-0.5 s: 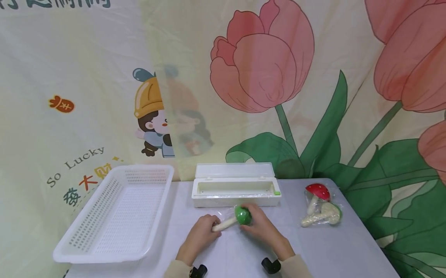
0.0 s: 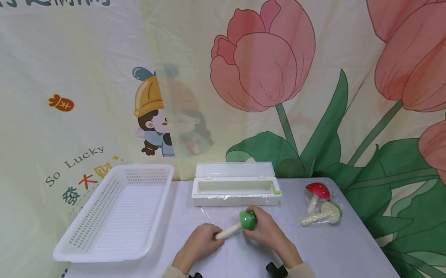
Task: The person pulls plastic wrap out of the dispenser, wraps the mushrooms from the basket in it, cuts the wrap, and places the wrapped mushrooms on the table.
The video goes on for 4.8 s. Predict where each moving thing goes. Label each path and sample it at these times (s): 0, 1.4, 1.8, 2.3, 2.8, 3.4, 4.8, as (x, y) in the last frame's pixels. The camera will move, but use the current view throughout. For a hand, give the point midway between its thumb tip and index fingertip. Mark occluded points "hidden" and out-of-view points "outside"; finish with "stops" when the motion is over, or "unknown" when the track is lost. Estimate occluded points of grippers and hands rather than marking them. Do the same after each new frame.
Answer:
green-capped toy mushroom: (240, 225) (243, 237) (243, 233) (242, 237) (241, 235) (242, 239) (239, 235)
clear plastic wrap sheet: (236, 216) (235, 232) (236, 232) (236, 233) (238, 235) (239, 238) (236, 235)
left hand: (222, 241) (220, 250) (221, 246) (219, 245) (222, 245) (220, 245) (215, 245)
right hand: (243, 223) (248, 231) (247, 231) (248, 233) (256, 227) (253, 241) (254, 236)

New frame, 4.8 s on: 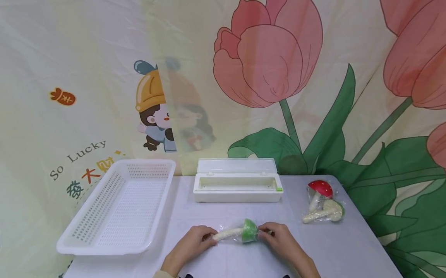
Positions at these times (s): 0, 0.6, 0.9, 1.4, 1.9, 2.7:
green-capped toy mushroom: (240, 232) (238, 229) (237, 229) (242, 229) (260, 220) hidden
clear plastic wrap sheet: (238, 232) (237, 229) (237, 229) (242, 229) (260, 220) hidden
left hand: (216, 241) (211, 237) (211, 238) (216, 237) (236, 231) unknown
right hand: (256, 233) (256, 228) (255, 228) (258, 227) (275, 216) unknown

